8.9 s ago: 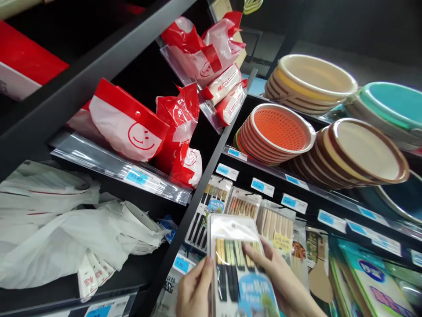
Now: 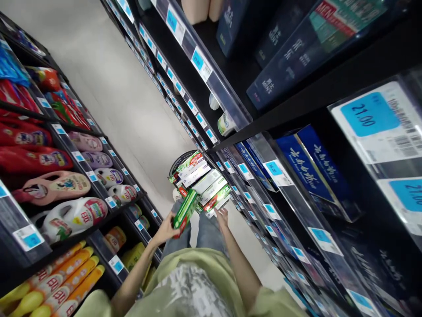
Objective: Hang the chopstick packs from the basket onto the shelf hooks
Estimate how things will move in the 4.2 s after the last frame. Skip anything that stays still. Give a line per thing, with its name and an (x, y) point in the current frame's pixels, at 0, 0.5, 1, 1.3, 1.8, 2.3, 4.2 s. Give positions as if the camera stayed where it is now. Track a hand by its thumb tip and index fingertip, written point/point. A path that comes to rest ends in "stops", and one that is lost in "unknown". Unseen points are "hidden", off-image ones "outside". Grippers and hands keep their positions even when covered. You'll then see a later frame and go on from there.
green toothpaste box: (185, 212) (161, 230) (157, 233) (152, 235) (137, 239) (167, 309) outside
green and red Colgate toothpaste box: (218, 200) (219, 200) (218, 217) (187, 243) (174, 258) (215, 292) outside
left hand: (180, 228)/(177, 220) (167, 253)/(163, 238) unknown
right hand: (216, 209)/(219, 208) (214, 198)/(216, 200) (217, 234)/(219, 224) (189, 313)/(196, 252) outside/(191, 283) outside outside

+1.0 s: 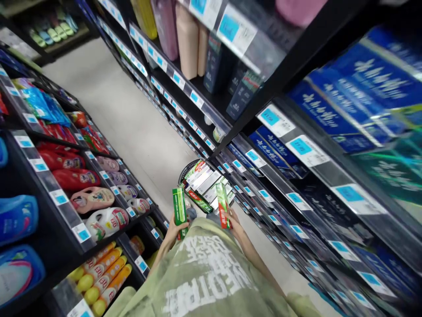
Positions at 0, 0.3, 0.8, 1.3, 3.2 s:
green toothpaste box: (177, 215) (176, 210) (165, 218) (193, 258) (229, 310)
green and red Colgate toothpaste box: (223, 205) (201, 217) (193, 231) (227, 255) (251, 294)
right hand: (223, 212)/(224, 208) (208, 249)/(207, 217) (198, 265)/(207, 239) (278, 304)/(263, 280) outside

